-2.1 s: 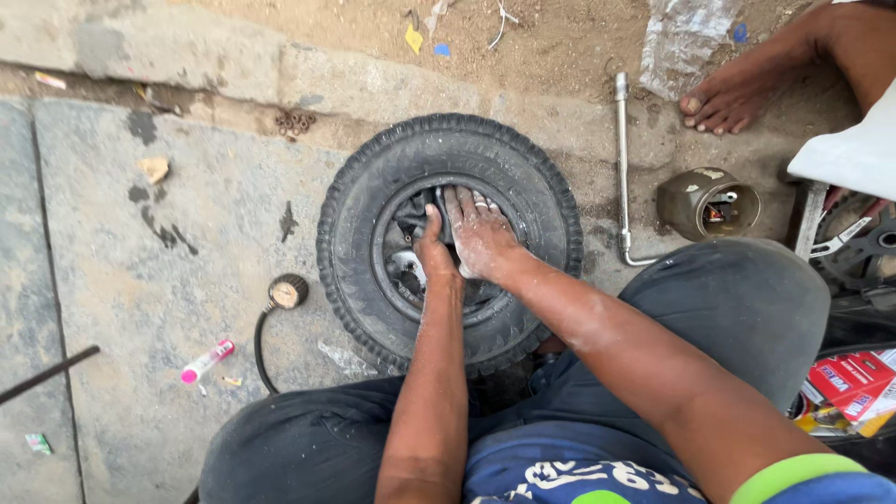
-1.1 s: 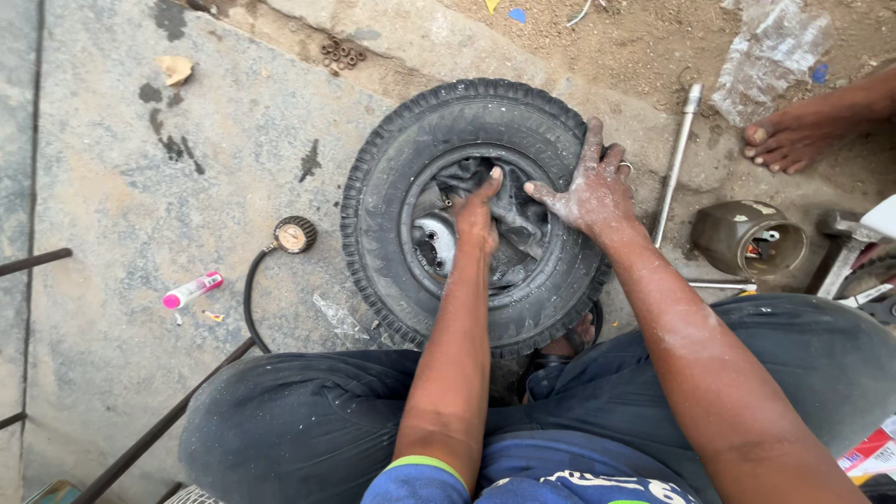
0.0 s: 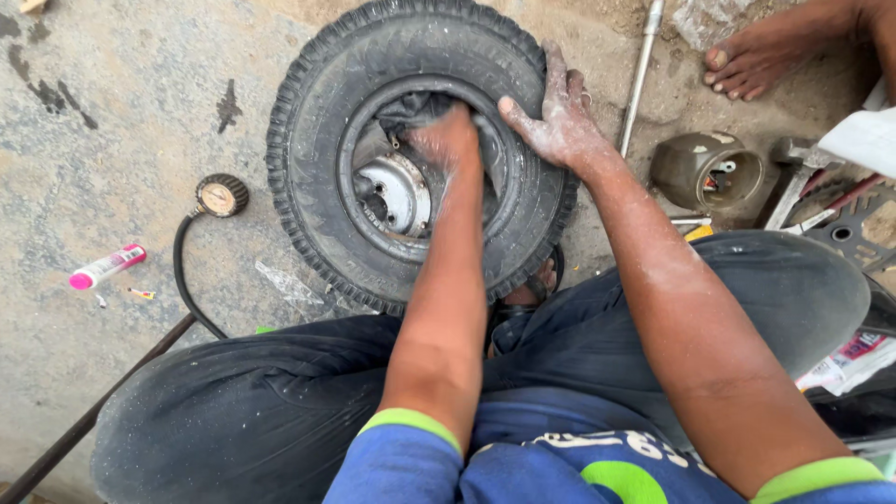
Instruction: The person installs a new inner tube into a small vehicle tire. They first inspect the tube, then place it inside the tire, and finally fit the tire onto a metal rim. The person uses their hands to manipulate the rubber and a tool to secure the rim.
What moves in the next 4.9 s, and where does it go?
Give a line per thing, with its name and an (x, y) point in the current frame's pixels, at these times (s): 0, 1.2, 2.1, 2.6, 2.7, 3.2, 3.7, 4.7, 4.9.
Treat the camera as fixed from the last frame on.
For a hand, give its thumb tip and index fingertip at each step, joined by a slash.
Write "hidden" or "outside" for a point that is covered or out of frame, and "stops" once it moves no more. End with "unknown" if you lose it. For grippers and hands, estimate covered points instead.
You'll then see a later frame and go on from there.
small black tire: (423, 157) (423, 153) (425, 158) (430, 152) (430, 155) (428, 157) (429, 158) (441, 158) (444, 161)
black rubber inner tube: (427, 109) (444, 112) (430, 115) (443, 110) (443, 112) (438, 115) (442, 115) (456, 115) (459, 119)
left hand: (460, 94)/(411, 103) (418, 73)/(416, 101) (469, 125)/(438, 147) (514, 196)/(476, 199) (519, 197)/(494, 203) (510, 206)/(505, 216) (530, 228)/(505, 238) (545, 218)/(527, 214) (545, 222)/(533, 210)
right hand: (498, 107)/(554, 38) (502, 113)/(554, 37) (497, 125)/(553, 39) (498, 121)/(558, 36) (499, 124)/(558, 39) (499, 126)/(559, 42) (497, 130)/(559, 47) (504, 129)/(566, 46) (506, 127)/(565, 44)

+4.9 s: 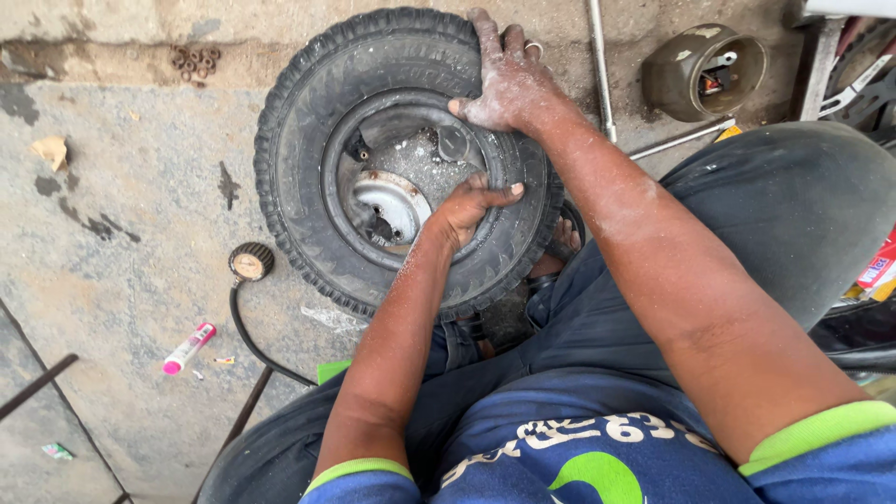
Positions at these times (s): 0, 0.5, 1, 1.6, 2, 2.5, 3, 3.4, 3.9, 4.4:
small black tire: (409, 168) (413, 168) (403, 197) (419, 155) (414, 157) (420, 165) (406, 178) (414, 171) (427, 180) (414, 159)
black rubber inner tube: (406, 126) (404, 122) (350, 150) (399, 105) (394, 110) (399, 119) hidden hidden hidden hidden
left hand: (520, 192)/(517, 178) (522, 188)/(509, 179) (444, 186)/(448, 166) (491, 162)/(467, 148) (456, 110)/(437, 93) (443, 96)/(435, 87) (384, 152)/(347, 117) (364, 161)/(288, 55) (359, 141)/(299, 65) (346, 165)/(283, 89)
right hand: (455, 114)/(480, 9) (455, 110)/(482, 9) (474, 20)/(478, 23) (465, 58)/(535, 20) (461, 62)/(535, 18) (461, 72)/(538, 25) (407, 125)/(378, 12) (398, 91)/(330, 19) (388, 98)/(329, 25) (428, 94)/outside

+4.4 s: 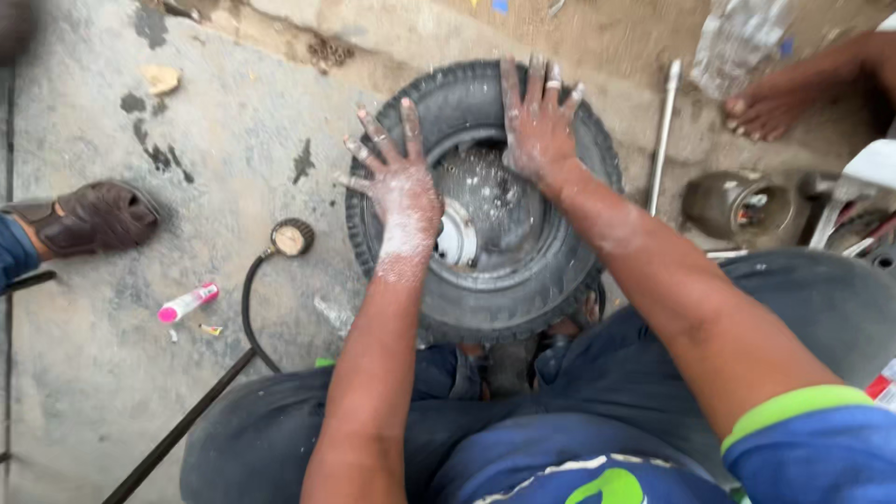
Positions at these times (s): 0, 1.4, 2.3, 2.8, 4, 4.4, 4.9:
small black tire: (483, 203) (485, 214) (484, 200) (483, 209) (484, 121) (482, 160) hidden
left hand: (418, 187)/(401, 104) (432, 165)/(404, 93) (507, 344)/(487, 280) (520, 348)/(490, 299) (532, 239)/(479, 194) (512, 243)/(474, 192) (542, 251)/(504, 206)
right hand: (510, 154)/(513, 61) (408, 295)/(411, 236) (566, 315)/(525, 239) (577, 301)/(536, 253) (721, 466)/(727, 479) (598, 458)/(633, 467) (573, 431)/(607, 421)

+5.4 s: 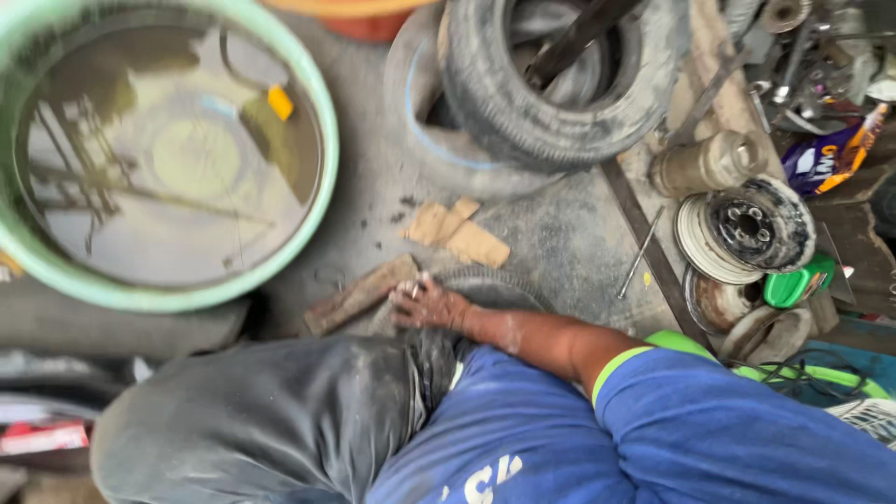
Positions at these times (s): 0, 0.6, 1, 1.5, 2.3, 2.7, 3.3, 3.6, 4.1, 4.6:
small black tire: hidden hidden (248, 495) outside outside outside (250, 500) (250, 499) outside outside
left hand: (283, 386)/(285, 398) (269, 395)/(282, 404) (218, 405)/(239, 402) (283, 407)/(248, 443) outside outside (200, 500)/outside (197, 484)/outside (170, 501)/outside (237, 426)/(244, 438)
right hand: (408, 316)/(390, 313) (448, 287)/(421, 287) (496, 253)/(477, 238) (457, 228)/(446, 212) outside (196, 469)/outside (205, 462)/(116, 499) (194, 449)/(118, 493) (192, 453)/(91, 469) outside

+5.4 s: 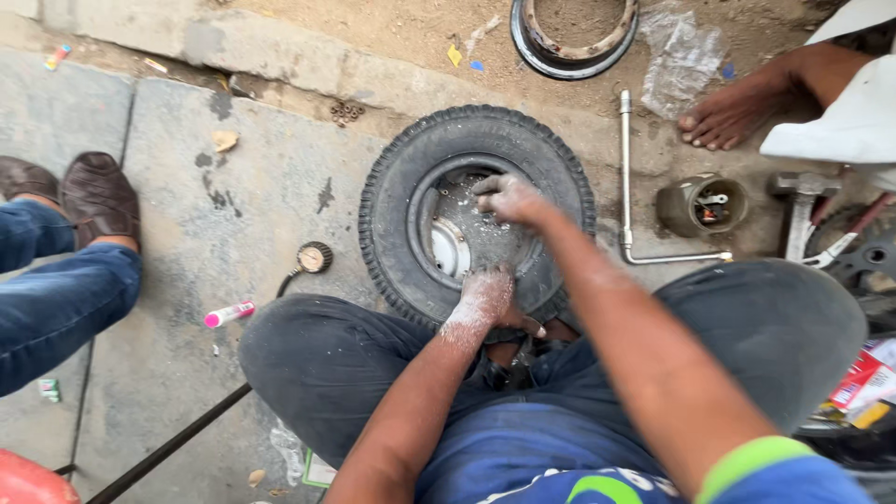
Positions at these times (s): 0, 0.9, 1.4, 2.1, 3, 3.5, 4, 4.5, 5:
small black tire: (477, 224) (492, 227) (485, 244) (487, 231) (478, 237) (478, 249) (485, 244) (479, 238) (480, 224)
left hand: (534, 341)/(501, 266) (453, 242)/(448, 221) (439, 213)/(421, 140) (437, 211)/(406, 142) (433, 213)/(400, 145) (437, 214)/(396, 146) (439, 211)/(396, 140) (437, 209)/(395, 135) (446, 203)/(410, 128)
right hand: (481, 207)/(477, 190) (479, 185)/(463, 200) (435, 249)/(426, 230) (411, 273)/(420, 243) (499, 341)/(508, 289) (521, 324)/(504, 274) (563, 335)/(515, 264) (564, 324)/(526, 272) (517, 355)/(492, 276)

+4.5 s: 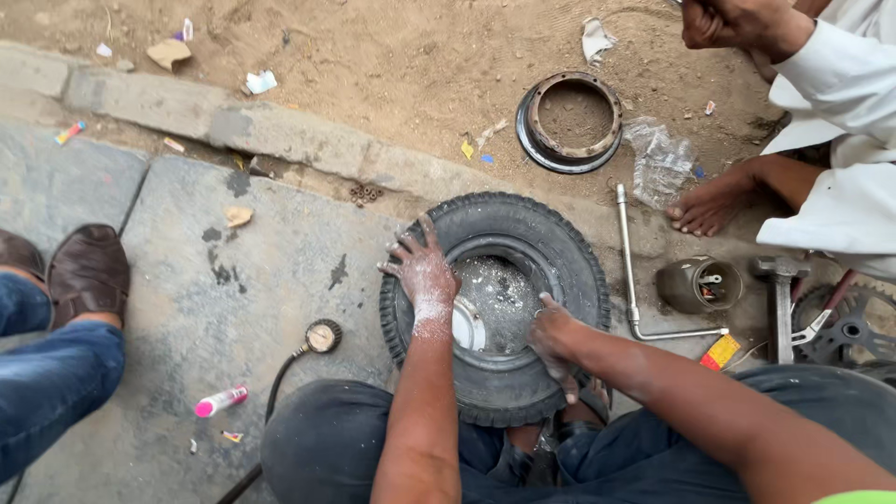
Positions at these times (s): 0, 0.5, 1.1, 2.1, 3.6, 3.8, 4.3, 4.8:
left hand: (453, 280)/(418, 213) (460, 275)/(429, 207) (449, 279)/(406, 223) (479, 274)/(474, 208) (506, 321)/(525, 277) (506, 451)/(494, 365) (478, 425)/(476, 365) (440, 336)/(442, 324)
right hand: (581, 392)/(535, 342) (539, 426)/(508, 345) (566, 357)/(523, 337) (526, 333)/(544, 266) (530, 333)/(552, 271) (531, 327)/(550, 270) (530, 326)/(549, 272) (418, 419)/(448, 357)

